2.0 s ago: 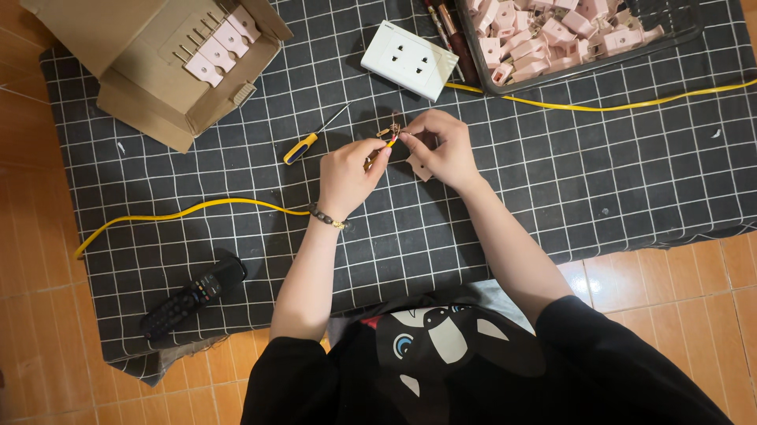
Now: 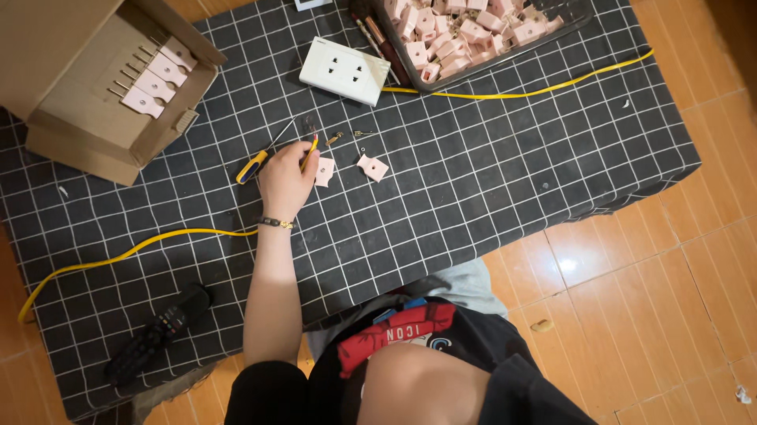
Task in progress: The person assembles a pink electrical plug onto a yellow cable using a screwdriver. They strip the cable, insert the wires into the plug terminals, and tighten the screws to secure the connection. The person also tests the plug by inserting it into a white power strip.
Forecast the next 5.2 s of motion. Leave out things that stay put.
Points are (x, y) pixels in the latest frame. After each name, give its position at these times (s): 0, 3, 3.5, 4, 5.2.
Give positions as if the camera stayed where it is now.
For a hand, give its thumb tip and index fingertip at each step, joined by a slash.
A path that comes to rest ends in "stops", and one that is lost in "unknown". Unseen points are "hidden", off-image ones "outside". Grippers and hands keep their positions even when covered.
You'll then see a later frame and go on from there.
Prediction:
yellow cable with stripped end: (183, 231) (182, 234) (186, 236) (198, 232) (211, 220)
left hand: (317, 152)/(311, 149) (311, 155)/(308, 154) (317, 155)/(314, 153) (325, 151)/(323, 148) (326, 165)/(323, 154)

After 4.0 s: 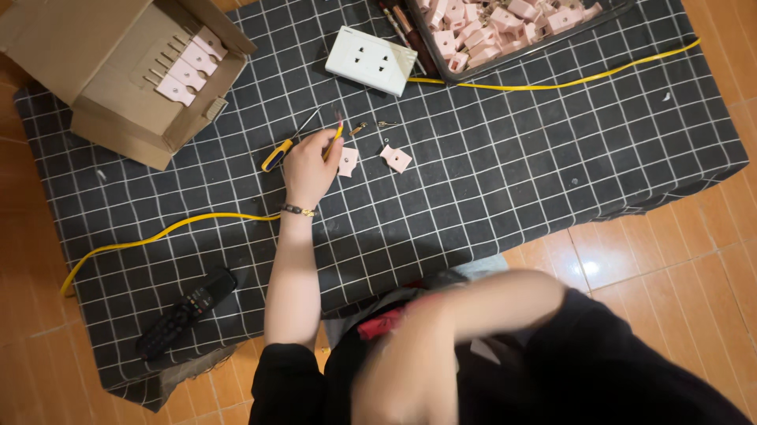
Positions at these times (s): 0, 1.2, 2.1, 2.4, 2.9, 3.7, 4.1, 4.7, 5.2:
yellow cable with stripped end: (215, 215) (227, 202) (197, 200) stops
pink plug shell half: (396, 158) (396, 158) (396, 158) (396, 158) (396, 161) (389, 134) (383, 140) (390, 124) (393, 133)
brass plug pin: (386, 123) hidden (375, 133) (374, 148) (354, 137) (363, 139) (368, 141) (372, 143) (374, 145)
left hand: (339, 140)/(337, 136) (339, 153)/(337, 142) (369, 147)/(371, 135) (370, 150)/(370, 138) (354, 140)/(354, 132) (357, 143)/(360, 136) (360, 144)/(366, 138) stops

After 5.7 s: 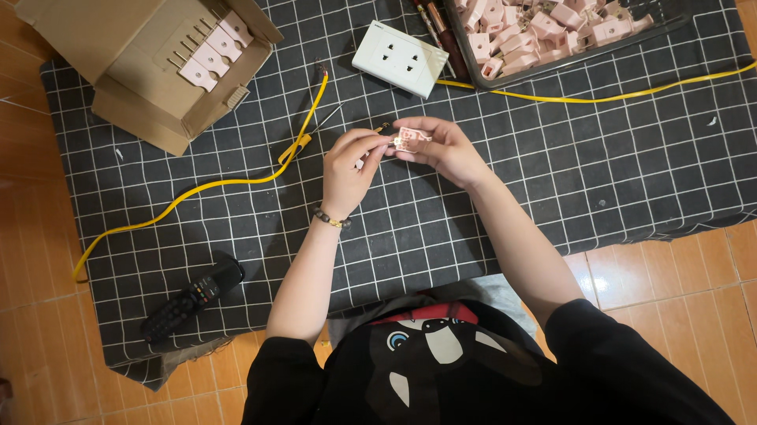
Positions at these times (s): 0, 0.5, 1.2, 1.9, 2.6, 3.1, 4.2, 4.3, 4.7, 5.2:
yellow-handled screwdriver: (304, 139) (304, 139) (304, 139) (304, 139) (307, 137) (322, 118) (367, 144) stops
pink plug shell half: (412, 141) (407, 148) (409, 150) (406, 150) (429, 122) (428, 121) stops
brass plug pin: (396, 142) (393, 143) (394, 143) (393, 142) (414, 111) (413, 111) stops
left hand: (383, 142)/(389, 139) (384, 143)/(392, 142) (381, 145)/(391, 142) (383, 145)/(392, 144) (310, 139)/(307, 123) (333, 127)/(324, 100) (370, 144)/(364, 141) (371, 143)/(365, 142) (363, 138)/(361, 142) (365, 140)/(363, 142)
right hand: (404, 141)/(394, 126) (399, 151)/(387, 134) (394, 157)/(383, 141) (396, 149)/(385, 135) (420, 112)/(421, 87) (418, 115)/(421, 85) (415, 122)/(420, 83) stops

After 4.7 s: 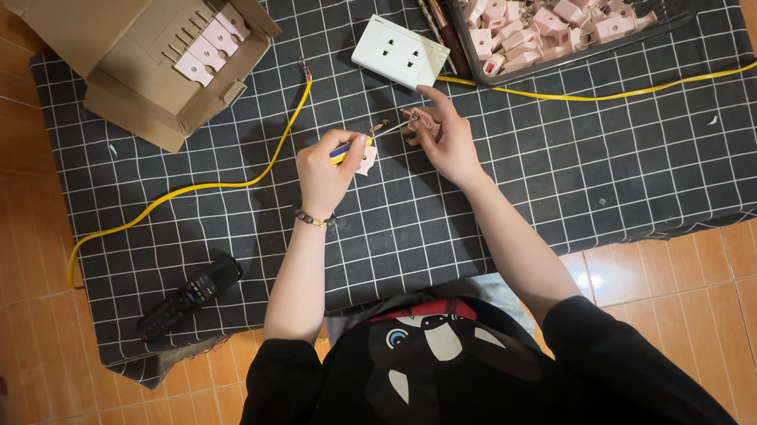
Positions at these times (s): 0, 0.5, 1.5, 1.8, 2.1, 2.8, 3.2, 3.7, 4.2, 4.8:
yellow-handled screwdriver: (365, 142) (367, 142) (374, 142) (366, 139) (368, 137) (366, 139) (368, 136) (369, 139) (368, 132) (318, 124)
brass plug pin: (408, 112) (409, 112) (417, 110) (410, 115) (412, 114) (410, 115) (412, 113) (411, 114) (416, 107) (421, 97)
left hand: (362, 135)/(360, 139) (364, 138)/(362, 140) (376, 147)/(380, 143) (367, 139)/(364, 137) (367, 140)/(368, 134) (364, 139)/(359, 108) (367, 141)/(361, 106) (367, 140)/(358, 106) (362, 137)/(362, 116) (379, 140)/(373, 126)
right hand: (413, 122)/(418, 83) (417, 124)/(420, 83) (424, 120)/(427, 80) (419, 125)/(418, 85) (421, 124)/(419, 87) (420, 126)/(418, 88) (421, 126)/(420, 87) (421, 126)/(421, 88) (422, 120)/(426, 88) (423, 106)/(424, 90)

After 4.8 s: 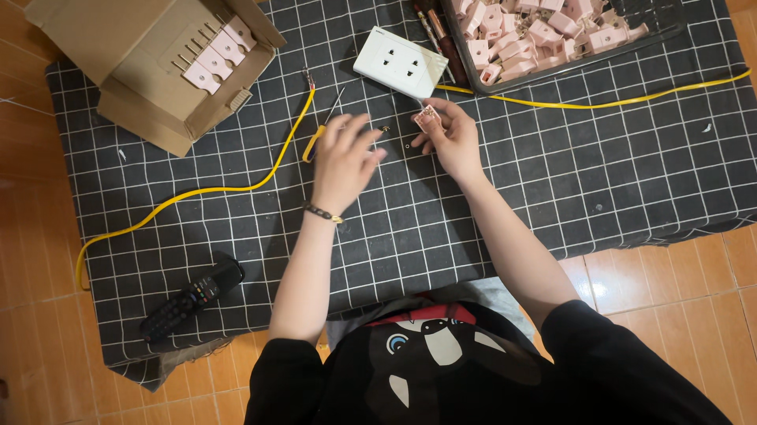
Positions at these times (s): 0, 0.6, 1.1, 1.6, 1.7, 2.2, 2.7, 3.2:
pink plug shell half: (428, 119) (419, 126) (410, 132) (413, 134) (412, 134) (402, 144) (399, 149) (407, 140)
brass plug pin: (421, 105) (412, 114) (401, 120) (403, 123) (402, 122) (392, 132) (388, 138) (397, 130)
brass plug pin: (383, 129) (381, 127) (395, 146) (394, 146) (397, 148) (390, 145) (387, 149) (391, 141)
left hand: (380, 147)/(375, 133) (373, 143)/(383, 133) (386, 150)/(394, 145) (386, 153)/(394, 149) (385, 151)/(392, 146) (376, 146)/(387, 142) (375, 147)/(387, 146) (362, 141)/(365, 129)
right hand: (423, 113)/(424, 98) (411, 124)/(412, 106) (399, 142)/(398, 113) (398, 142)/(397, 117) (399, 141)/(397, 117) (392, 160)/(385, 127) (390, 164)/(381, 132) (395, 145)/(390, 124)

